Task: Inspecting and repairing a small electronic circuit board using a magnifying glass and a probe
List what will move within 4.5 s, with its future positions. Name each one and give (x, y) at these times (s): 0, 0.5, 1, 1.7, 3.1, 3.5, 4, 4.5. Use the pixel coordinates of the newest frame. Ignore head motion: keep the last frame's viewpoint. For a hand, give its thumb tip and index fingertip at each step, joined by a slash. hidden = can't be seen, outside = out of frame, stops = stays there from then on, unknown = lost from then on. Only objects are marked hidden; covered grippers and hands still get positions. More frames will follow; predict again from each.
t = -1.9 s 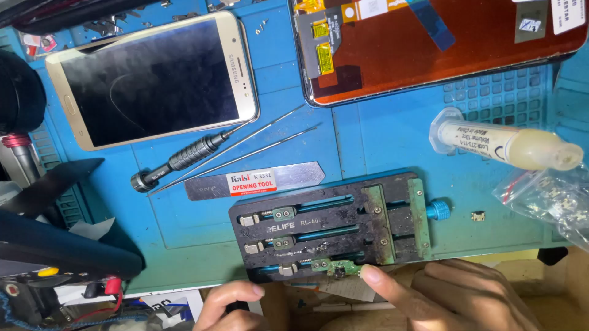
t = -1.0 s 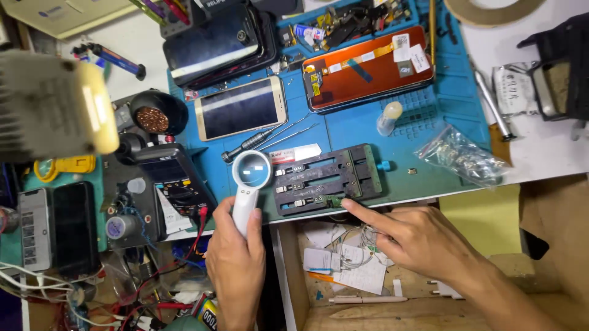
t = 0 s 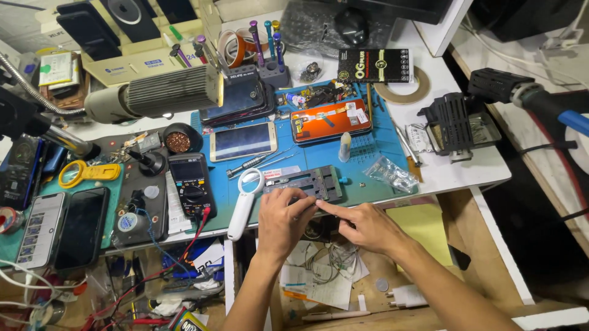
clear strip of metal connectors: hidden (404, 193) (408, 198) hidden (337, 216) (340, 213) (337, 219) (337, 218)
left hand: (315, 207)/(314, 204) (315, 204)/(314, 203) (309, 198)/(308, 197) (360, 233)/(356, 231) (337, 221)/(333, 219) (339, 223)/(336, 223) (327, 215)/(330, 215) (329, 216)/(329, 205)
right hand: (346, 223)/(318, 202) (398, 171)/(385, 150) (408, 163)/(390, 149) (351, 206)/(332, 188) (343, 213)/(326, 194) (344, 211)/(331, 198) (345, 216)/(332, 199) (345, 218)/(330, 201)

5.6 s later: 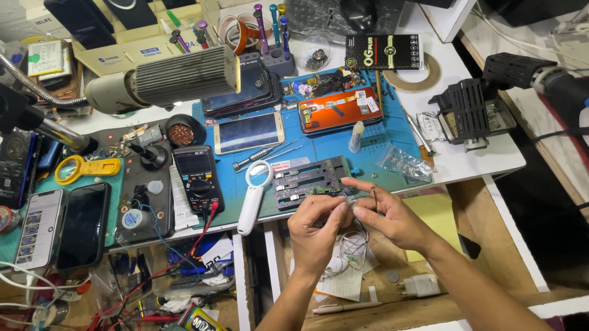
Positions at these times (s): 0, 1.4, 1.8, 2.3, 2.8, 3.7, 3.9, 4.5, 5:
clear strip of metal connectors: (351, 206) (363, 219) (378, 214) (385, 247) (383, 246) (383, 246) (382, 244) (381, 237) (377, 230)
thin metal probe tool: (375, 198) (396, 194) hidden hidden hidden hidden (405, 180) (409, 184) (405, 188)
left hand: (344, 205)/(344, 202) (351, 216)/(354, 223) (373, 225)/(363, 235) (380, 249)/(369, 256) (381, 245)/(369, 255) (378, 246)/(369, 251) (375, 244)/(369, 250) (373, 241)/(368, 245) (365, 235)/(361, 237)
right hand: (356, 211)/(343, 181) (371, 210)/(372, 207) (387, 184)/(381, 181) (378, 183)/(376, 170) (378, 172)/(380, 173) (378, 175)/(387, 180) (383, 172)/(382, 173) (392, 180)/(381, 180) (392, 182)/(379, 179)

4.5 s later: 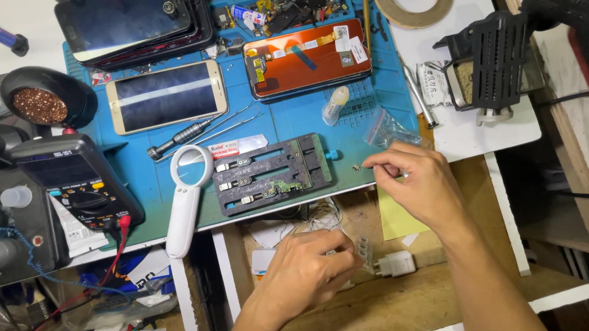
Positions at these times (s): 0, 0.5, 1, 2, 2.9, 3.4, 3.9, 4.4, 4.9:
clear zip bag of small parts: (394, 133) (394, 133) (394, 133) (394, 133) (394, 133) (387, 138) (376, 149) (346, 187) (335, 201)
clear strip of metal connectors: (364, 254) (359, 243) (357, 238) (355, 237) (338, 229) (328, 219) (316, 220) (306, 223) (302, 227)
thin metal probe tool: (402, 173) (396, 178) (400, 177) (410, 176) hidden hidden (439, 159) (416, 197) (410, 209)
left hand: (354, 259)/(347, 267) (343, 249)/(338, 255) (352, 247)/(347, 248) (348, 246)/(342, 249) (328, 233)/(328, 229) (319, 224)/(317, 218) (302, 222)/(301, 213) (278, 215)/(278, 210) (272, 214)/(270, 210)
right hand: (379, 166)/(364, 166) (378, 168)/(362, 165) (376, 176)/(356, 171) (387, 163)/(374, 164) (475, 130)/(453, 120) (408, 163)/(414, 151) (404, 156)/(399, 147) (376, 189)/(369, 187) (367, 201)/(360, 199)

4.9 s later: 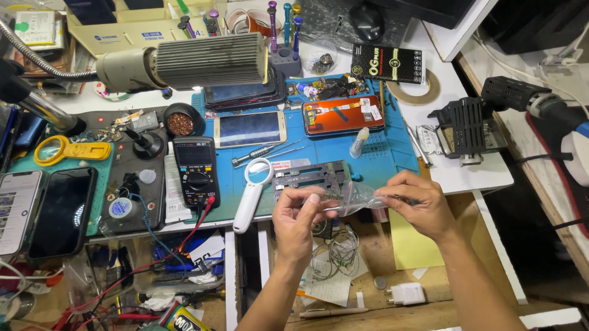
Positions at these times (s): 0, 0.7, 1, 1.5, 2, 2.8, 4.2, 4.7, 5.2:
clear zip bag of small parts: (357, 199) (356, 198) (354, 200) (357, 207) (368, 218) (364, 216) (368, 215) (373, 219) (374, 229)
thin metal probe tool: (408, 200) (407, 202) (403, 205) (393, 200) (391, 204) (393, 207) (392, 207) (392, 208) (387, 214)
left hand: (315, 195)/(313, 195) (321, 194)/(319, 195) (333, 201)/(331, 200) (336, 203)/(340, 200) (355, 217)/(353, 215) (349, 214)/(350, 206) (358, 216)/(357, 214) (358, 218)/(360, 219) (359, 221)/(358, 220)
right hand: (379, 196)/(374, 192) (378, 197)/(374, 193) (373, 200)/(370, 195) (375, 202)/(368, 202) (367, 207)/(368, 212) (367, 207)/(363, 210) (366, 206)/(365, 212) (366, 205)/(369, 219) (361, 211)/(374, 226)

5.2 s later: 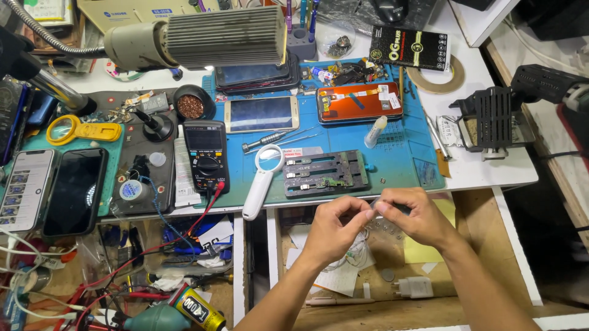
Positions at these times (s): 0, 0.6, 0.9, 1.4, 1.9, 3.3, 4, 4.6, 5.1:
clear zip bag of small parts: (387, 223) (382, 223) (382, 217) (382, 215) (383, 221) (366, 201) (248, 235) (179, 255) (173, 260)
thin metal probe tool: (402, 209) hidden hidden hidden hidden hidden (411, 192) (411, 191) (435, 173)
left hand: (372, 215)/(371, 214) (372, 212)/(371, 216) (368, 208)/(369, 211) (374, 212)/(372, 212) (374, 213)/(372, 212) (347, 207)/(348, 208) (174, 287)/(173, 283) (196, 273)/(189, 264) (331, 243)/(331, 229)
right hand: (375, 204)/(388, 221) (376, 206)/(388, 219) (383, 198)/(382, 210) (380, 197)/(383, 214) (373, 203)/(380, 218) (412, 194)/(397, 192) (391, 189)/(391, 197) (392, 186)/(390, 195) (435, 181)/(431, 150)

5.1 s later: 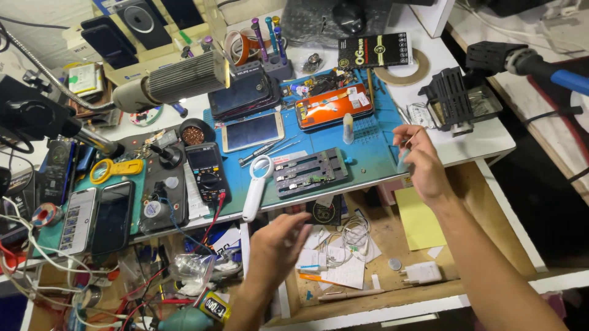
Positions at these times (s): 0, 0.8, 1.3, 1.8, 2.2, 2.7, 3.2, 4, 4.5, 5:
small green circuit board: (317, 180) (317, 180) (317, 180) (314, 181) (318, 176) (323, 191) (321, 195) stops
left hand: (313, 231)/(312, 218) (145, 305)/(140, 306) (230, 240)/(231, 227) (313, 188)/(312, 177) (312, 185)/(311, 173) (317, 197)/(314, 188) (313, 198)/(308, 189) (317, 201)/(311, 193) stops
right hand: (404, 164)/(397, 138) (361, 177)/(352, 159) (350, 181)/(347, 177) (356, 174)/(354, 172) (355, 175)/(353, 172) (338, 190)/(333, 194) (333, 196)/(328, 203) (336, 198)/(337, 203) stops

